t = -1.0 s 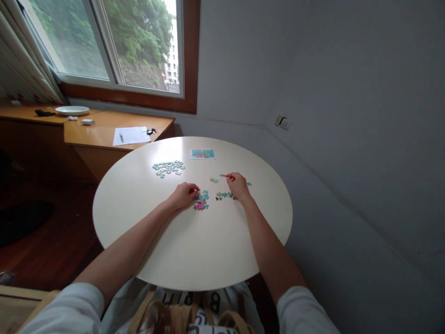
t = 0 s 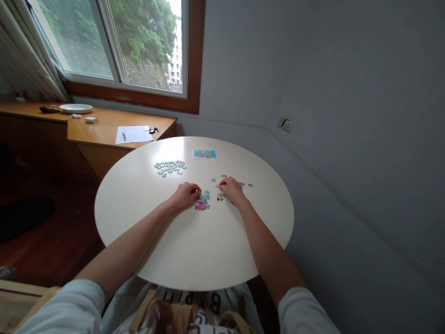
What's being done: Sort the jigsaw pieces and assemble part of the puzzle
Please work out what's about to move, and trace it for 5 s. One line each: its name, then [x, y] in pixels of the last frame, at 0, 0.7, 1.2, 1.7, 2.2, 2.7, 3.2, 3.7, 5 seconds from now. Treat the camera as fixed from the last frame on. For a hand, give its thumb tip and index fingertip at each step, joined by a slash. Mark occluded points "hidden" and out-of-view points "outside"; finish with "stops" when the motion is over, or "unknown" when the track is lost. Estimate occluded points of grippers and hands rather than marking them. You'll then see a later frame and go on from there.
light teal jigsaw piece: [218, 186] [214, 188] [209, 188] [205, 193] [205, 194] [206, 194] stops
right hand: [220, 187]/[219, 187] [215, 190]/[213, 187] [211, 188]/[207, 186] [204, 192]/[205, 190] [204, 193]/[204, 192] [205, 193]/[205, 193] [214, 183]/[214, 183] [221, 181]/[220, 181] [250, 185]/[246, 182]

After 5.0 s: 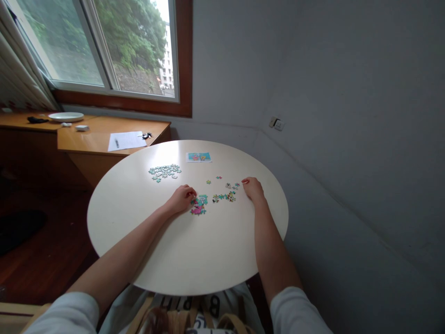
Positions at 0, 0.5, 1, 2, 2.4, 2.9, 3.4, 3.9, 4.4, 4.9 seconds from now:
multicolored jigsaw piece: [228, 185] [229, 185] [224, 185] [217, 188] stops
right hand: [245, 185]/[241, 183] [231, 185]/[231, 183] [225, 186]/[225, 186] [225, 182]/[222, 183] [228, 185]/[227, 183] [228, 186]/[229, 184] [228, 186]/[230, 185] [230, 186]/[227, 185] [227, 187]/[227, 185] [226, 187]/[227, 185]

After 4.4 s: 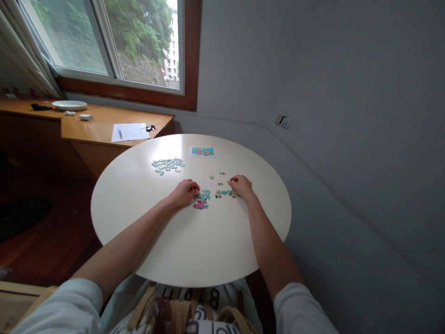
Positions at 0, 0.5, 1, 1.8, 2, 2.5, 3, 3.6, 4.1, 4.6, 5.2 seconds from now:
assembled pink and teal puzzle section: [201, 199] [201, 199] [201, 199] [201, 199] [202, 199] [200, 196] [198, 190] stops
light teal jigsaw piece: [207, 192] [207, 192] [207, 192] [207, 192] [208, 192] [205, 188] [200, 184] hidden hidden hidden hidden
teal and black jigsaw piece: [229, 182] [229, 182] [229, 181] [226, 180] [224, 178] [221, 178] [216, 183] [211, 186] [208, 189] [207, 192] [205, 194]
left hand: [196, 190]/[199, 192] [196, 190]/[199, 192] [196, 190]/[199, 192] [198, 190]/[201, 190] [203, 199]/[205, 190] [202, 195]/[203, 189] [199, 191]/[198, 186] [195, 190]/[195, 186] stops
right hand: [230, 183]/[230, 181] [229, 183]/[231, 181] [229, 184]/[230, 181] [227, 181]/[227, 179] [224, 179]/[224, 178] [223, 179]/[220, 178] [218, 182]/[215, 183] [211, 184]/[211, 184] [209, 189]/[206, 188] [206, 191]/[205, 190] [205, 192]/[204, 193]

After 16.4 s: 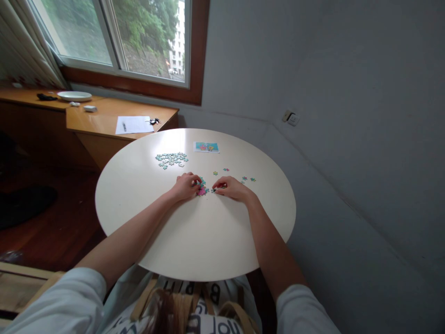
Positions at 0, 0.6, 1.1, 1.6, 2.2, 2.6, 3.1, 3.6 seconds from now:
right hand: [216, 192]/[212, 190] [216, 192]/[212, 190] [217, 181]/[215, 182] [220, 179]/[217, 180] [233, 175]/[227, 173] [224, 187]/[226, 186] stops

